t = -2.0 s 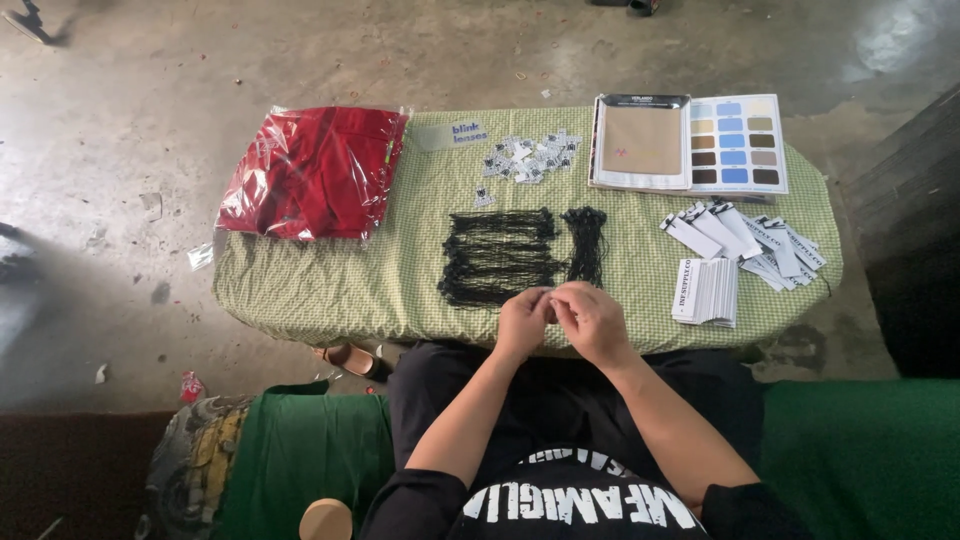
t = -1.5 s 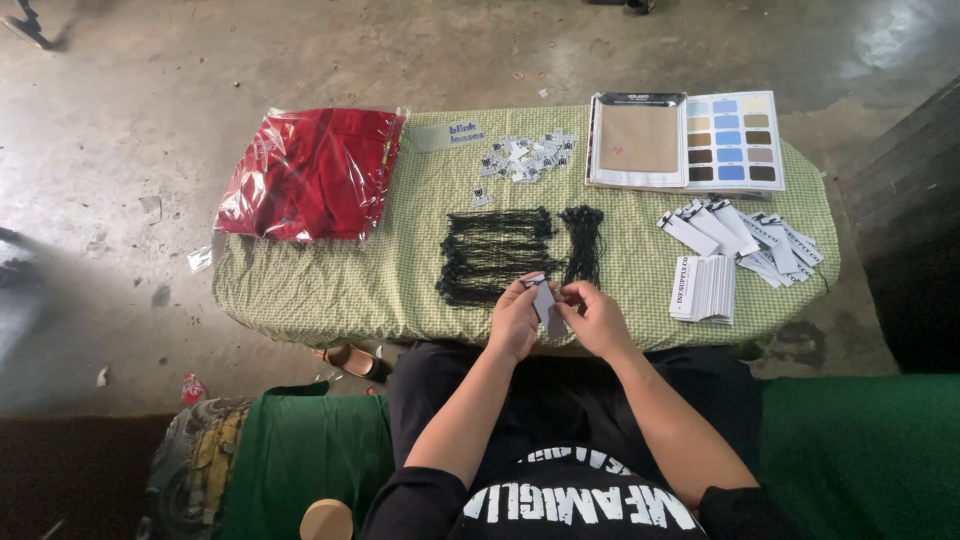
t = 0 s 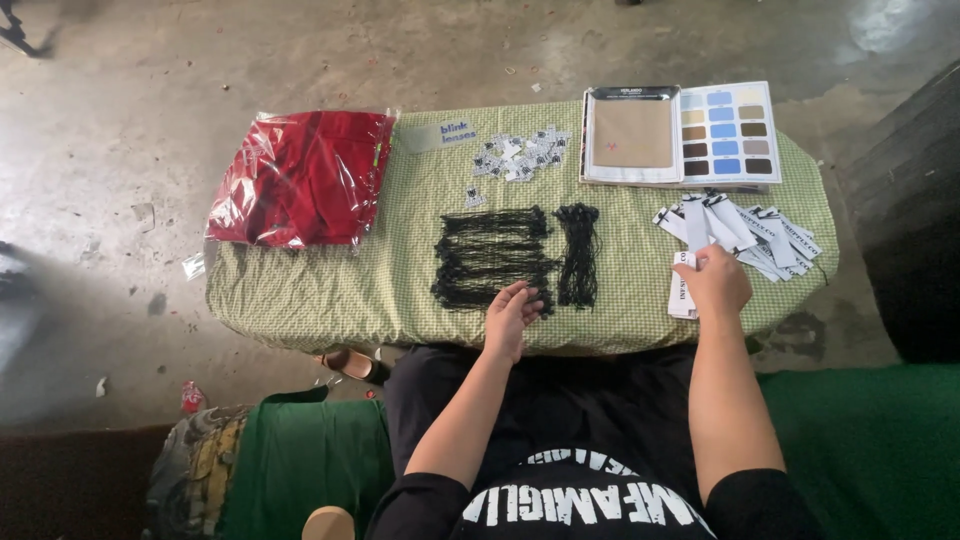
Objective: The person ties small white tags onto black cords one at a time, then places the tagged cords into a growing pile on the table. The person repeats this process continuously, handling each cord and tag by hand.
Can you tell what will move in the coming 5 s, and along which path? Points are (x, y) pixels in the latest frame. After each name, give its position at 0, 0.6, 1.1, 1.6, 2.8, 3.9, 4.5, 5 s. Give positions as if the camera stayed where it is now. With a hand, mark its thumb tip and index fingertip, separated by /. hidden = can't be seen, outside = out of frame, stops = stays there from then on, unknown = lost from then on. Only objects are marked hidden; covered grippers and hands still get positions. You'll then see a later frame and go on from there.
white printed paper tag: (682, 285) (682, 288) (590, 265) (534, 292) (563, 266) (566, 261) (546, 246) (552, 255)
thin black cord: hidden hidden hidden hidden (582, 241) (588, 234) (603, 242) (568, 250)
left hand: (522, 292)/(525, 284) (523, 293)/(525, 288) (543, 286)/(560, 293) (538, 283)/(538, 284) (576, 265)/(574, 259) (581, 275)/(575, 273) (560, 252)/(555, 254) (562, 246)/(564, 251)
right hand: (675, 269)/(697, 259) (682, 268)/(701, 255) (593, 285)/(598, 291) (598, 240)/(596, 240) (593, 219)/(594, 223) (597, 218)/(595, 212) (638, 220)/(640, 216) (563, 262)/(556, 252)

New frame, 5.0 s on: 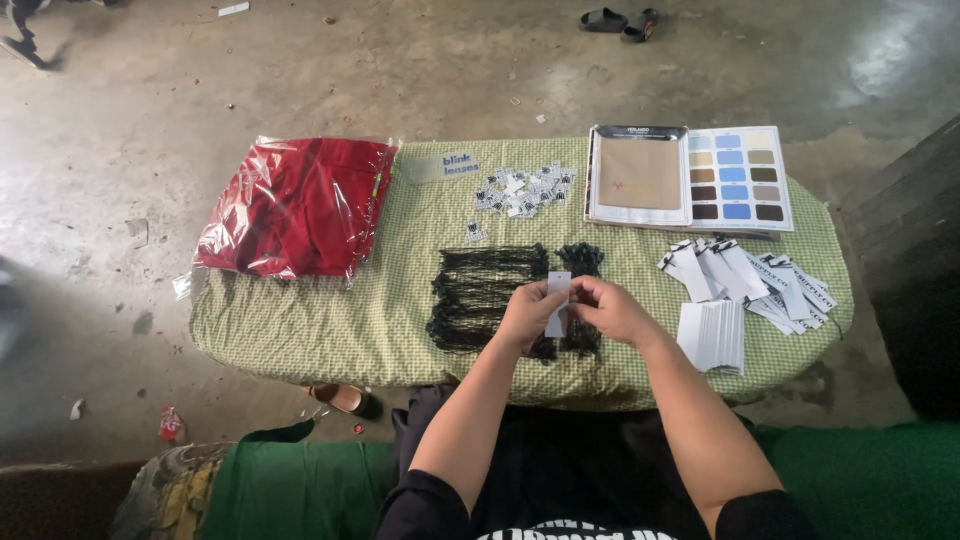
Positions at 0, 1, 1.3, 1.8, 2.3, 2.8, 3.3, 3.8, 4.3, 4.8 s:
white printed paper tag: (558, 303) (563, 284) (564, 283) (579, 286) (573, 296) (567, 307) (574, 310) (560, 312) (544, 299) (551, 302)
thin black cord: (574, 294) (570, 277) (573, 277) hidden hidden hidden (576, 282) (573, 284) (575, 271) (565, 276)
left hand: (567, 289)/(570, 294) (564, 290)/(570, 294) (560, 290)/(565, 287) (573, 297)/(580, 278) (573, 289)/(570, 308) (564, 278)/(560, 291) (577, 287)/(569, 270) (567, 289)/(576, 289) (546, 279)/(549, 275) (556, 281)/(561, 273)
right hand: (569, 308)/(561, 296) (576, 282)/(577, 283) (579, 282)/(584, 290) (589, 291)/(589, 285) (583, 298)/(583, 301) (566, 296)/(565, 279) (577, 286)/(574, 286) (585, 278)/(587, 279) (605, 273)/(599, 274) (575, 287)/(571, 288)

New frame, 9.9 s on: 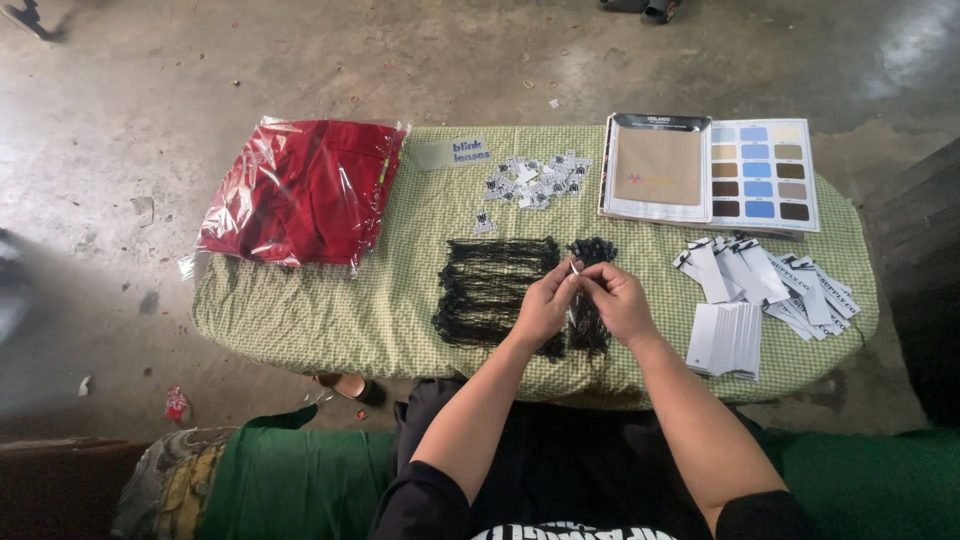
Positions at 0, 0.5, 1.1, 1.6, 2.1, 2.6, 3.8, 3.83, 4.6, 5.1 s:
white printed paper tag: (573, 285) (571, 299) (562, 303) (564, 300) (572, 306) (563, 300) hidden hidden (562, 320) (569, 316)
left hand: (573, 276)/(572, 258) (568, 269)/(585, 277) (563, 268)/(573, 284) (562, 269)/(566, 273) (564, 271)/(584, 286) (564, 268)/(577, 271) stops

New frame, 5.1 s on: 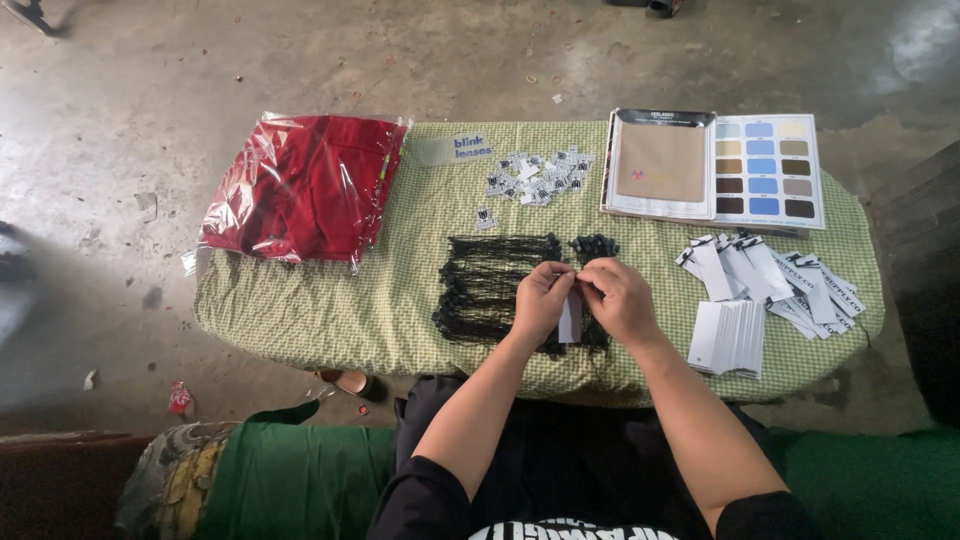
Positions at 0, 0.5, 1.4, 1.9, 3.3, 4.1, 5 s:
white printed paper tag: (570, 314) (581, 313) (583, 301) (583, 301) (735, 266) stops
white paper tag: hidden hidden (702, 334) (702, 334) (702, 334) (708, 331) (561, 273)
left hand: (566, 275)/(572, 273) (567, 272)/(573, 275) (565, 270)/(568, 265) (567, 270)/(570, 269) (540, 258)/(546, 255) (536, 259)/(542, 255) (565, 266)/(572, 256)
right hand: (582, 280)/(579, 276) (580, 281)/(580, 280) (585, 273)/(588, 274) (587, 267)/(590, 266) (734, 269)/(741, 273) (727, 296)/(729, 312) (588, 292)/(586, 281)

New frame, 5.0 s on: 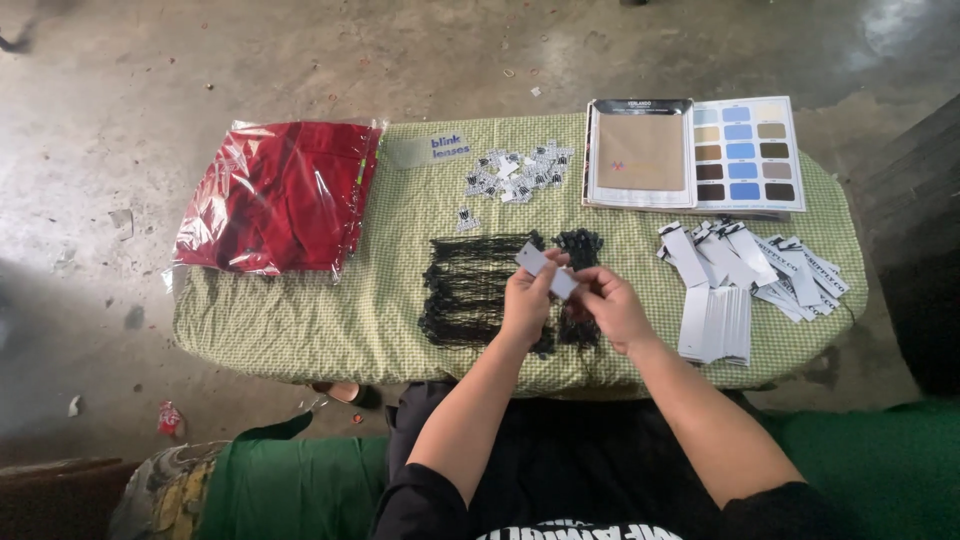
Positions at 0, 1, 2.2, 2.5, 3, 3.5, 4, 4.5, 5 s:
white paper tag: (546, 272) (538, 297) (526, 274) (527, 280) (529, 290) (532, 301) (540, 305) (548, 298) (563, 310)
thin black cord: hidden (586, 268) (605, 247) (599, 264) (566, 290) (559, 272) (552, 276) (556, 279) (573, 280)
left hand: (551, 264)/(558, 253) (559, 275)/(560, 269) (542, 260)/(546, 272) (546, 263)/(551, 278) (568, 279)/(567, 290) (522, 250)/(549, 259) (550, 257)/(576, 274) (555, 266)/(577, 268) (567, 272)/(582, 270)
right hand: (575, 288)/(573, 277) (618, 249)/(621, 253) (678, 226)/(686, 224) (646, 258)/(643, 254) (564, 298)/(558, 278) (572, 274)/(569, 275) (557, 279)/(557, 283) (561, 290)/(565, 289) (571, 284)/(575, 277)

